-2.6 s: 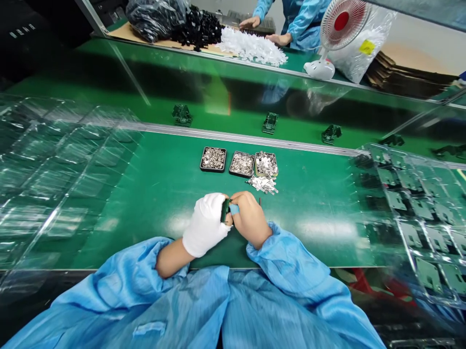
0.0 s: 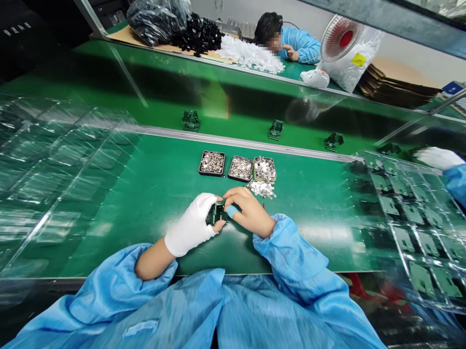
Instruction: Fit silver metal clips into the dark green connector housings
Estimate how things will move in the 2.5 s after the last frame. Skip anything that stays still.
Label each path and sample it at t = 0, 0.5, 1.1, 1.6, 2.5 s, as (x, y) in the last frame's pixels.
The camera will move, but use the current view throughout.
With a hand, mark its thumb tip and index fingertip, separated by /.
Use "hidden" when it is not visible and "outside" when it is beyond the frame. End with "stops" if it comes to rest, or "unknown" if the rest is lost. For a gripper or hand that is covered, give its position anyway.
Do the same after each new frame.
left hand: (225, 219)/(221, 202) (222, 218)/(222, 201) (221, 219)/(222, 204) (223, 222)/(223, 205) (215, 209)/(214, 193)

